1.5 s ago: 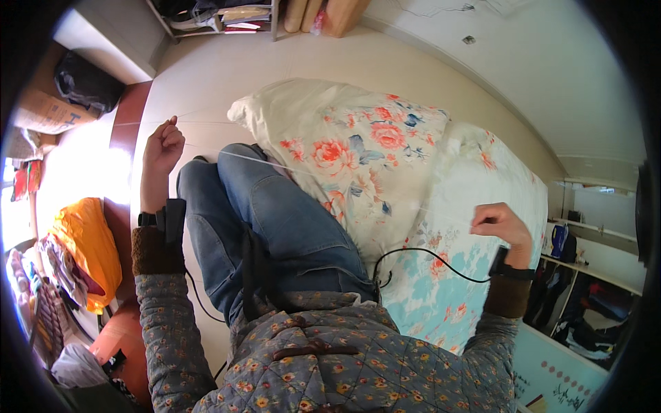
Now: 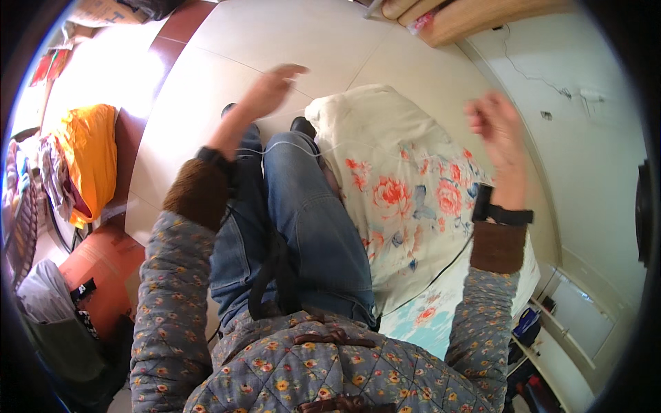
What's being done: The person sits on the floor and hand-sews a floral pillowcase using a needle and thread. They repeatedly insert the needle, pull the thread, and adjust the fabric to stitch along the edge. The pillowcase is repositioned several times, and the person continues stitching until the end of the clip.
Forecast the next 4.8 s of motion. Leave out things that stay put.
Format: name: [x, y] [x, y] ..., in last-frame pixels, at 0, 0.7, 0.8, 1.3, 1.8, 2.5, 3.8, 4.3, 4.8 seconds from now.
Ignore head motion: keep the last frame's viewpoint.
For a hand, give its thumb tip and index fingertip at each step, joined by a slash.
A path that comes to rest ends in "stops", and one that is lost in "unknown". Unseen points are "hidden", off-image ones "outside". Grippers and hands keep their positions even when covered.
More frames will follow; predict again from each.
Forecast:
needle with white thread: [471, 105] [329, 84] [331, 85] [447, 87] [462, 96] [468, 111] [540, 332] [519, 378] [523, 277]
left hand: [290, 84]/[305, 70] [310, 83]/[314, 87] [316, 94]/[318, 98] [186, 87]/[188, 93] [306, 80]/[312, 78] [338, 101]/[337, 105] [329, 100]/[325, 97] [325, 98]/[321, 93] [349, 90]/[345, 92]
right hand: [484, 102]/[482, 104] [335, 85]/[334, 86] [335, 82]/[335, 84] [461, 87]/[459, 88] [466, 97]/[464, 96] [473, 112]/[471, 111] [543, 334]/[542, 332] [528, 380]/[526, 378] [514, 281]/[525, 274]

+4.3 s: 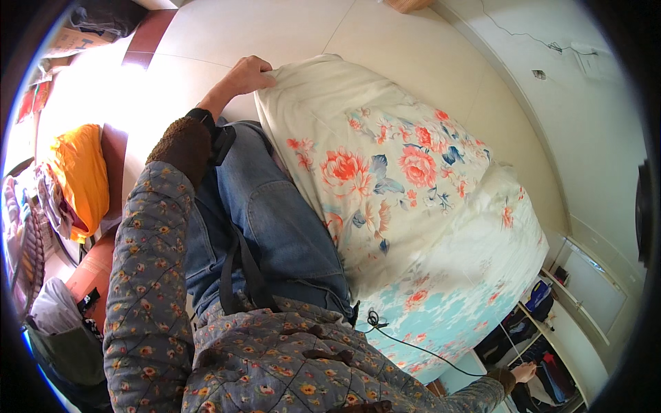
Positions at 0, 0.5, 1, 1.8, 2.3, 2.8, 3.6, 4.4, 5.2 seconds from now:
cream floral pillowcase: [367, 165] [371, 168] [393, 127] [407, 176] [406, 168] [416, 175] [392, 168] [372, 156] [384, 153]
needle with white thread: [527, 363] [525, 252] [344, 105] [416, 133] [414, 90] hidden hidden hidden hidden
left hand: [271, 81]/[268, 76] [281, 67]/[281, 71] [318, 77]/[316, 82] [369, 59]/[360, 88] [367, 85]/[359, 94] [374, 97]/[367, 96] [369, 111]/[376, 107] [268, 87]/[269, 87] [280, 38]/[283, 51]
right hand: [537, 365]/[535, 363] [515, 257]/[528, 249] [339, 124]/[334, 134] [499, 84]/[507, 97] [460, 65]/[437, 58] [407, 126]/[392, 105] [386, 81]/[393, 94] [356, 252]/[354, 248] [329, 241]/[324, 243]

